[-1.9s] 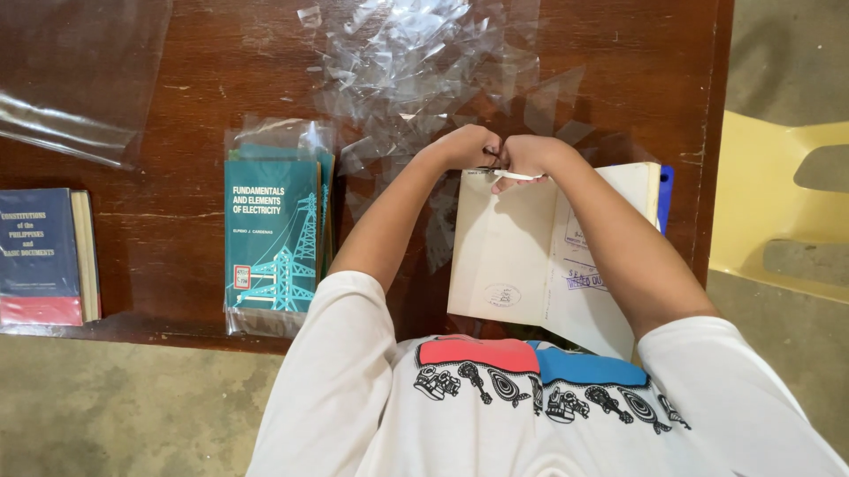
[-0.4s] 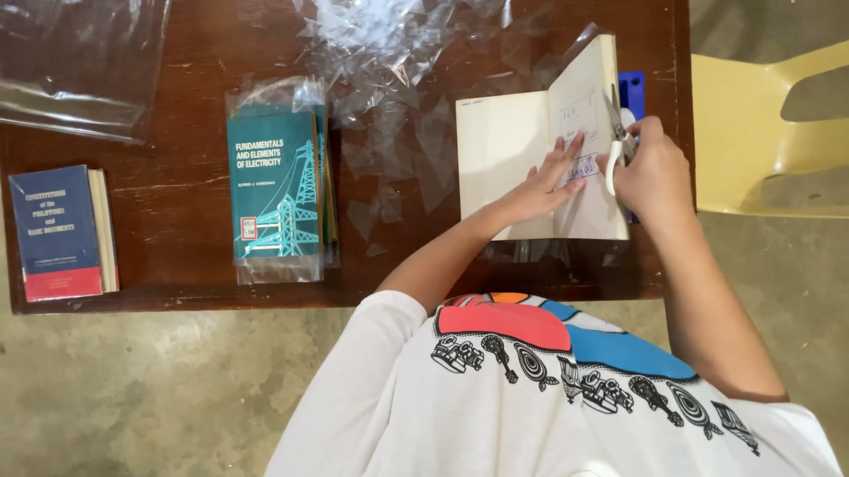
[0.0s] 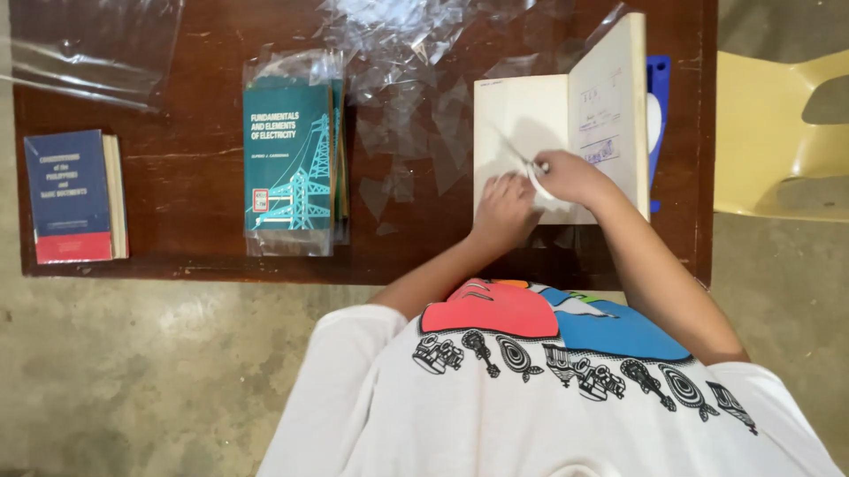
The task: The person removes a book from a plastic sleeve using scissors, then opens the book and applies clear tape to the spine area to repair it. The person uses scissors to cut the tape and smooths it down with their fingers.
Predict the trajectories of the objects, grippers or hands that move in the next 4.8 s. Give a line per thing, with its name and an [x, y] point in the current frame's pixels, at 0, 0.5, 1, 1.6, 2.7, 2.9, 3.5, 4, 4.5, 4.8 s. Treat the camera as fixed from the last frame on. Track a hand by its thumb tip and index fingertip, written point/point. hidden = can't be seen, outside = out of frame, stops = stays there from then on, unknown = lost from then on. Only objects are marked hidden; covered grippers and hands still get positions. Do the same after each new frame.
white-handled scissors: [531, 170] [523, 216] [517, 216] [513, 217] [517, 209] [544, 191] [675, 139] [518, 105] [435, 134] [442, 130]
open book with clear plastic cover: [568, 143] [566, 143] [567, 142] [566, 141] [559, 140] [559, 140] [555, 145] [569, 143] [585, 155] [585, 155]
left hand: [543, 210]/[531, 193] [494, 223]/[496, 217] [490, 222]/[481, 229] [491, 224]/[484, 225] [438, 188]/[431, 193] [409, 188]/[412, 148] [555, 166]/[556, 145] [615, 221]/[614, 179] [488, 234]/[489, 230] [456, 177]/[454, 150]
right hand: [534, 178]/[533, 172] [529, 235]/[549, 227] [520, 233]/[532, 229] [518, 233]/[524, 228] [516, 224]/[529, 216] [546, 205]/[552, 199] [633, 161]/[678, 135] [503, 126]/[497, 82] [456, 147]/[447, 138] [462, 160]/[448, 134]

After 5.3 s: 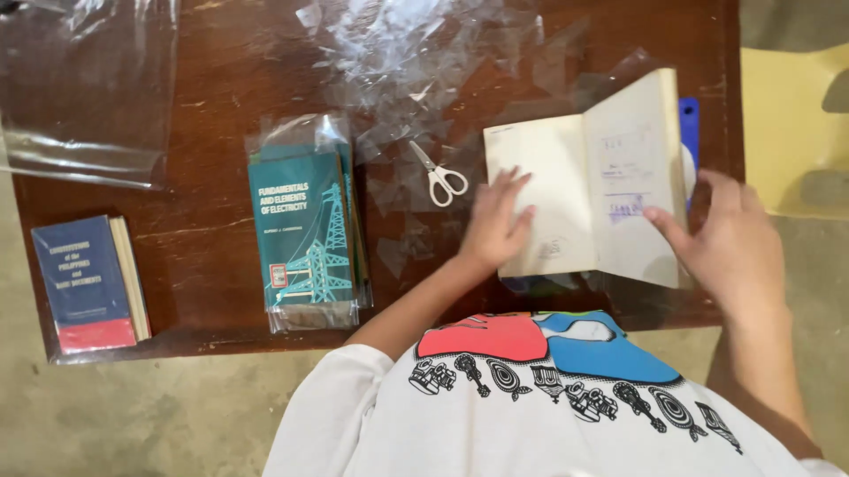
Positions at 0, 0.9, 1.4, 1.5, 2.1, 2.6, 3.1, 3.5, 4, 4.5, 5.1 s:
open book with clear plastic cover: [588, 192] [531, 175] [523, 172] [521, 171] [525, 171] [548, 167] [552, 168] stops
strip of clear tape: hidden [618, 206] [619, 226] [616, 231] [591, 246] [561, 217] [525, 183] [507, 229] [520, 221] [527, 205] [517, 216]
left hand: [530, 213]/[527, 176] [583, 211]/[558, 160] [582, 203]/[554, 153] [574, 205]/[548, 156] [583, 209]/[564, 151] [556, 196]/[567, 188] [505, 275]/[501, 238] [504, 251]/[497, 246] [490, 253]/[484, 246] [482, 240]/[486, 231] [495, 248]/[488, 246]
right hand: [654, 213]/[711, 178] [622, 214]/[623, 210] [630, 232]/[632, 234] [626, 239]/[627, 241] [597, 252]/[596, 244] [611, 197]/[659, 140] [551, 211]/[534, 180] [531, 280]/[513, 228] [534, 239]/[522, 220] [530, 237]/[529, 207] [520, 248]/[521, 218]

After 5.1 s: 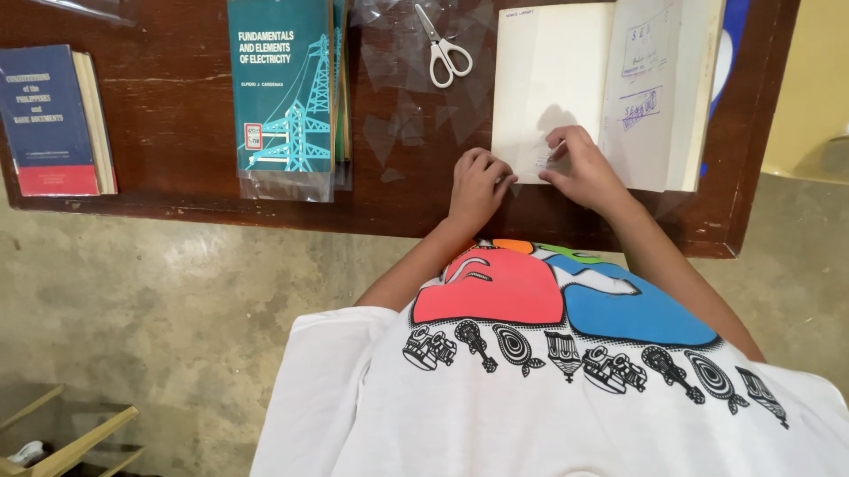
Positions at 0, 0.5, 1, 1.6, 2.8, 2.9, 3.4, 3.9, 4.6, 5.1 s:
open book with clear plastic cover: [602, 93] [608, 101] [607, 99] [604, 99] [608, 99] [610, 98] [609, 102] [608, 103] [610, 105] [619, 64]
strip of clear tape: [547, 142] [538, 154] [542, 152] [550, 138] [533, 170] [536, 164] [540, 151] [544, 148] [515, 156] [534, 42]
left hand: [515, 177]/[507, 174] [510, 178]/[509, 170] [510, 179]/[508, 151] [508, 172]/[505, 139] [502, 183]/[499, 178] [504, 192]/[500, 182] [499, 181]/[495, 181] [498, 176]/[489, 177] [509, 164]/[510, 149] [480, 154]/[476, 136]
right hand: [542, 180]/[551, 145] [541, 173]/[540, 159] [542, 169]/[543, 152] [540, 172]/[553, 137] [537, 190]/[534, 172] [538, 182]/[538, 163] [543, 172]/[543, 151] [542, 170]/[546, 149] [532, 155]/[520, 153] [515, 120]/[534, 45]

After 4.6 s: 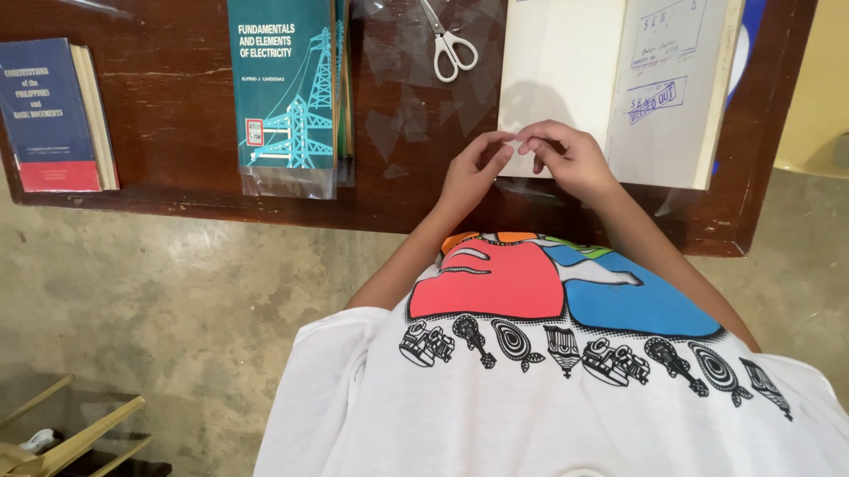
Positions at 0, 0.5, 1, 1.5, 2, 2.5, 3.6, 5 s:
white-handled scissors: [444, 38] [444, 38] [444, 38] [449, 23] [510, 92] [571, 205] [548, 183] [545, 178]
open book with clear plastic cover: [613, 87] [622, 43] [622, 43] [622, 43] [622, 43] [625, 47] [625, 55] [620, 62]
strip of clear tape: [515, 144] [534, 25] outside outside [539, 53] [581, 166] [552, 155] [561, 158]
left hand: [509, 152]/[510, 138] [479, 143]/[475, 124] [482, 168]/[477, 144] [485, 177]/[483, 158] [479, 163]/[479, 148] [518, 122]/[501, 74] [513, 120]/[523, 130] [512, 117]/[526, 131]
right hand: [533, 143]/[520, 141] [515, 107]/[535, 28] [484, 52]/outside [488, 24]/outside [520, 123]/[545, 53] [568, 223]/[586, 164] [551, 178]/[555, 152] [544, 186]/[561, 154]

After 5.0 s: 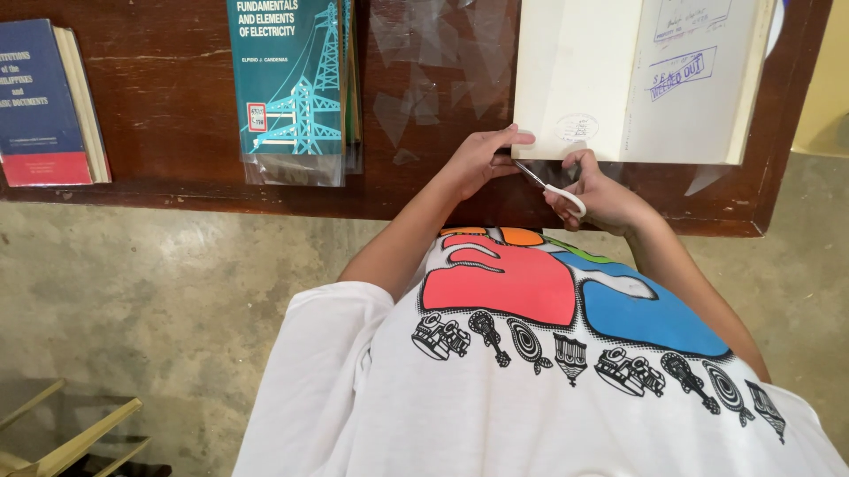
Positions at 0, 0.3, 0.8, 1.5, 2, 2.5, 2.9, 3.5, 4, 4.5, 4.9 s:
white-handled scissors: [550, 189] [548, 189] [576, 193] [468, 88] [459, 112] [449, 113] stops
strip of clear tape: [565, 167] [563, 167] [593, 172] [554, 94] [568, 142] [559, 150] [572, 142] [571, 138] [595, 143] [581, 128] [578, 124]
left hand: [517, 125]/[530, 137] [520, 138]/[530, 136] [519, 167]/[536, 130] [481, 97]/[482, 94] [489, 144]/[506, 113] [515, 166]/[515, 141] [527, 128]/[499, 108] [511, 143]/[502, 101] [501, 141]/[515, 122] [499, 148]/[521, 137] [516, 151]/[521, 138]
right hand: [547, 195]/[565, 163] [546, 195]/[561, 162] [578, 203]/[591, 167] [512, 128]/[548, 94] [545, 174]/[549, 154] [542, 180]/[565, 153] [543, 177]/[577, 140] [548, 159]/[550, 165] [582, 156]/[582, 153] [570, 141]/[582, 130] [567, 139]/[579, 126]

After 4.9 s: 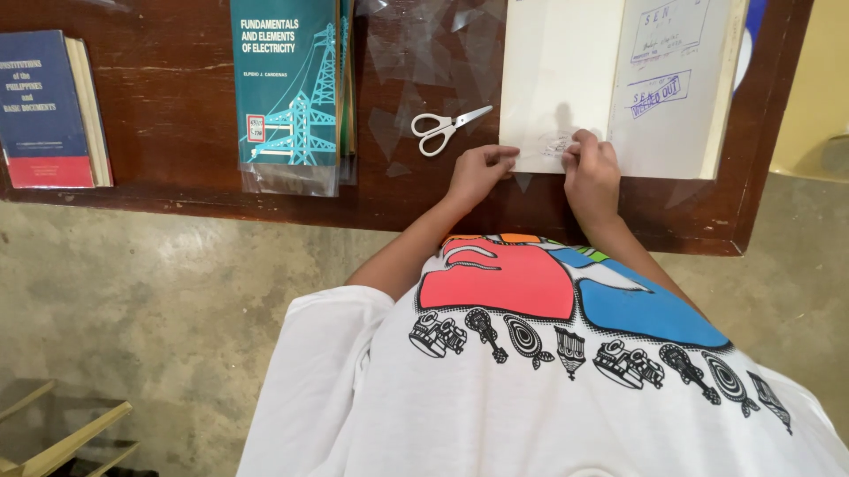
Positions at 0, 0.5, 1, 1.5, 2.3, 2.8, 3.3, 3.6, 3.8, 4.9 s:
open book with clear plastic cover: [613, 82] [613, 80] [610, 80] [610, 85] [588, 84] [613, 80] [610, 84] stops
strip of clear tape: [572, 138] [570, 136] [554, 141] [553, 142] hidden hidden [603, 72] [539, 134] [531, 142] [550, 129]
left hand: [512, 164]/[517, 151] [506, 156]/[514, 135] [506, 162]/[507, 147] [512, 165]/[505, 162] [532, 193]/[537, 168] [531, 198]/[534, 164] [505, 154]/[473, 124] [499, 154]/[500, 146] [503, 156]/[503, 150] [508, 155]/[506, 148]
right hand: [561, 152]/[573, 139] [561, 149]/[546, 139] [543, 161]/[549, 145] [541, 159]/[551, 154] [530, 152]/[556, 111] [576, 120]/[596, 85] [581, 126]/[612, 71] [540, 206]/[546, 132] [529, 224]/[526, 154] [543, 150]/[552, 128]

